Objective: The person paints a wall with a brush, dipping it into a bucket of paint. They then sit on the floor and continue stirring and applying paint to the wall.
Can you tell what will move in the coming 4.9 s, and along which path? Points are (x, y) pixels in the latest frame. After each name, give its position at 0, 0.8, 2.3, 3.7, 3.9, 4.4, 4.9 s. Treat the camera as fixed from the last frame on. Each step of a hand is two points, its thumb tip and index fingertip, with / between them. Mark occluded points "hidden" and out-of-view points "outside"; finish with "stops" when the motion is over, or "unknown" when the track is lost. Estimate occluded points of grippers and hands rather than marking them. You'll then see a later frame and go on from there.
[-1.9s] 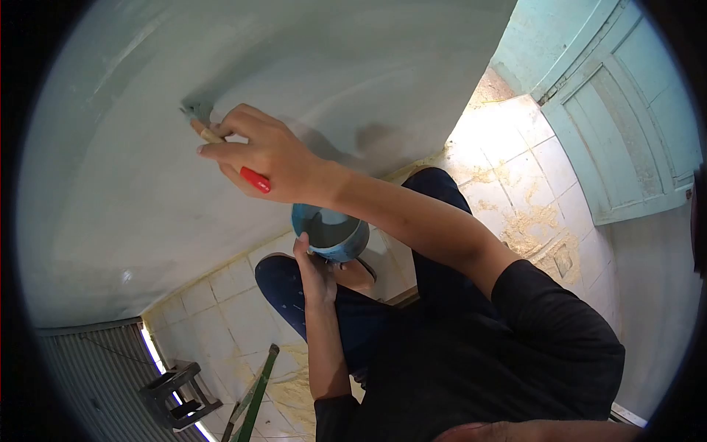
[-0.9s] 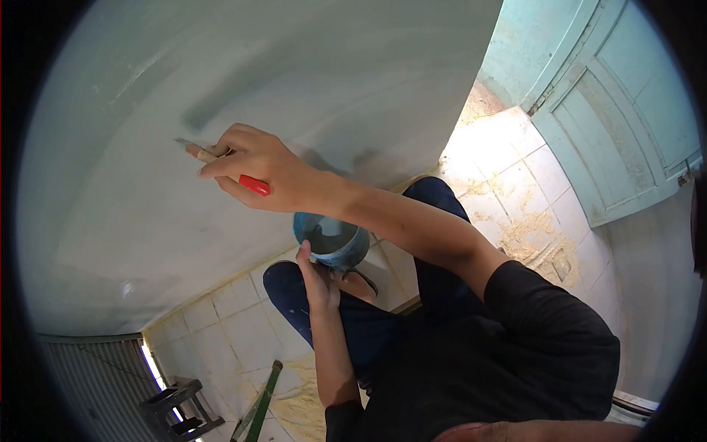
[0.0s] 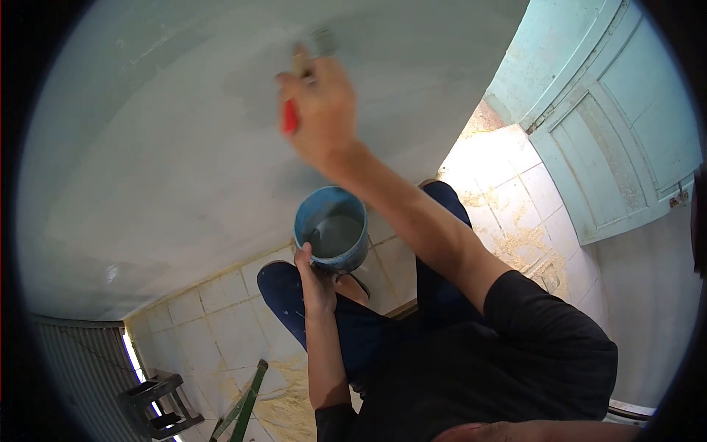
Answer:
wooden paintbrush with red tip: (300, 73) (421, 43) (438, 111) (453, 125) (477, 133) (417, 183) (395, 198)
small blue paint bucket: (331, 228) (332, 231) (336, 229) (391, 209) (392, 207) (402, 211) (400, 212)
left hand: (301, 243)/(315, 232) (302, 245)/(316, 235) (307, 243)/(319, 230) (365, 215)/(369, 207) (372, 213)/(353, 209) (384, 217)/(348, 212) (381, 218)/(346, 212)
right hand: (291, 90)/(280, 82) (408, 42)/(401, 31) (431, 110)/(441, 108) (455, 123)/(445, 130) (476, 123)/(470, 135) (411, 190)/(419, 188) (394, 203)/(398, 198)

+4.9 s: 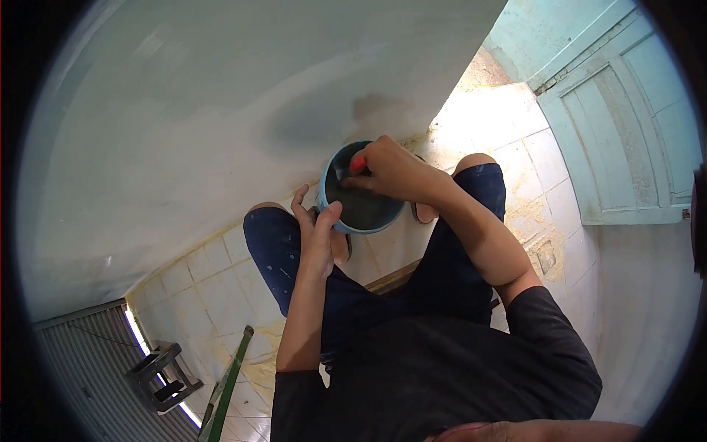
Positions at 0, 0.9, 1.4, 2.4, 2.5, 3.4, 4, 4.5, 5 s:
wooden paintbrush with red tip: (352, 175) (362, 163) (350, 175) (362, 174) (358, 172) (360, 178) (363, 172) stops
right hand: (349, 182)/(357, 174) (353, 172)/(369, 169) (343, 181)/(357, 176) (352, 188)/(363, 182) (351, 180)/(363, 174) (355, 192)/(372, 187) (356, 181)/(376, 176) (352, 175)/(374, 174) (354, 179)/(377, 179)

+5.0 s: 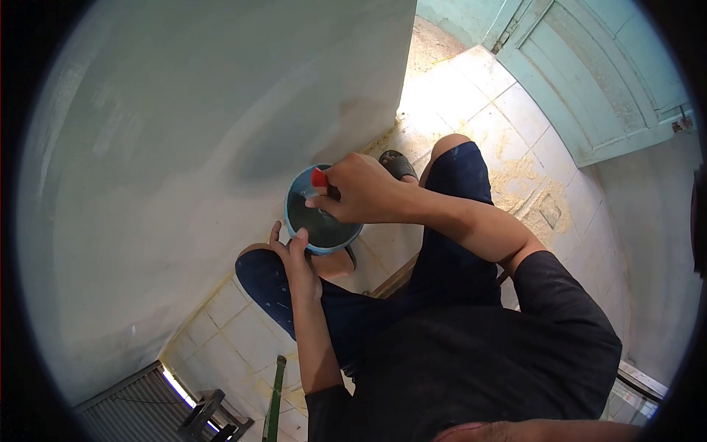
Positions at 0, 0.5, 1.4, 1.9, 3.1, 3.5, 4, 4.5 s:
wooden paintbrush with red tip: (320, 191) (319, 194) (322, 187) (335, 155) (354, 135) (412, 79) (429, 75) (423, 76)
small blue paint bucket: (324, 211) (324, 211) (324, 211) (325, 210) (326, 207) (333, 200) (347, 196) (348, 198)
right hand: (317, 203)/(339, 196) (313, 202)/(334, 195) (312, 203)/(335, 193) (319, 150)/(341, 162) (376, 106)/(362, 119) (423, 74)/(412, 75) (431, 69)/(428, 67) (421, 70)/(422, 67)

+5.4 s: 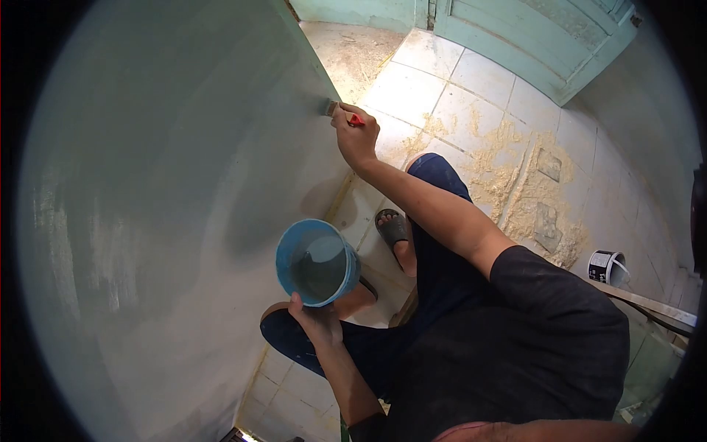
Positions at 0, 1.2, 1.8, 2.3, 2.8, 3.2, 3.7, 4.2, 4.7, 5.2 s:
wooden paintbrush with red tip: (341, 114) (329, 84) (338, 97) (360, 123) (330, 93) (328, 89) (272, 178) (322, 85) (320, 104) (285, 170)
small blue paint bucket: (317, 262) (316, 263) (315, 263) (314, 264) (313, 264) (310, 268) (307, 270) (302, 274) stops
right hand: (338, 109)/(339, 106) (326, 75)/(323, 73) (338, 90)/(336, 88) (357, 119)/(356, 122) (329, 87)/(323, 86) (325, 90)/(325, 76) (279, 188)/(270, 183) (319, 88)/(317, 76) (317, 107)/(314, 102) (285, 182)/(276, 175)

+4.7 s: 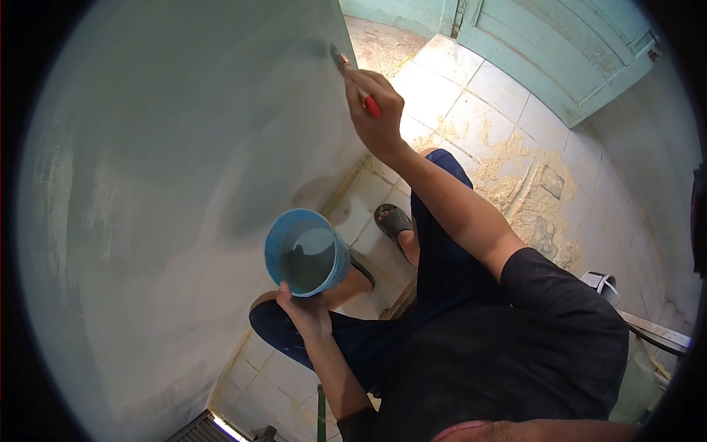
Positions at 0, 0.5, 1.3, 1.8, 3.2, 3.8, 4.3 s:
wooden paintbrush with red tip: (355, 81) (312, 138) (323, 116) (362, 87) (342, 135) (347, 113) (347, 121)
right hand: (352, 83)/(349, 78) (309, 151)/(302, 141) (319, 114)/(314, 114) (365, 79)/(356, 82) (337, 136)/(337, 129) (343, 121)/(337, 114) (342, 137)/(336, 128)

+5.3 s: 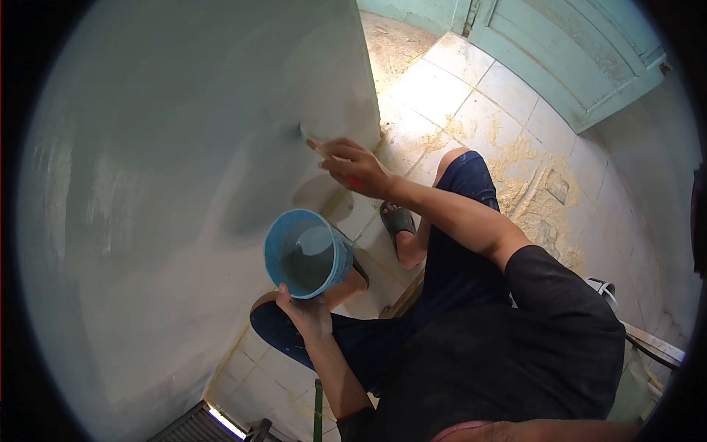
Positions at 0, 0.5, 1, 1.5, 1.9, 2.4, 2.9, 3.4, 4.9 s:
wooden paintbrush with red tip: (328, 158) (383, 104) (350, 127) (398, 111) (352, 126) (383, 111) (339, 157) (361, 130) (335, 235)
small blue paint bucket: (307, 254) (307, 255) (311, 252) (318, 250) (314, 251) (313, 253) (313, 254) (311, 253) (338, 248)
left hand: (278, 285)/(292, 259) (279, 285)/(291, 260) (280, 284)/(291, 258) (287, 279)/(300, 253) (284, 281)/(296, 255) (282, 283)/(294, 256) (282, 283)/(293, 257) (280, 282)/(293, 257) (312, 275)/(301, 253)
right hand: (331, 169)/(329, 168) (389, 98)/(389, 100) (350, 124)/(350, 126) (397, 107)/(395, 110) (351, 123)/(350, 126) (384, 106)/(383, 110) (343, 151)/(341, 153) (357, 124)/(364, 133) (334, 244)/(332, 234)

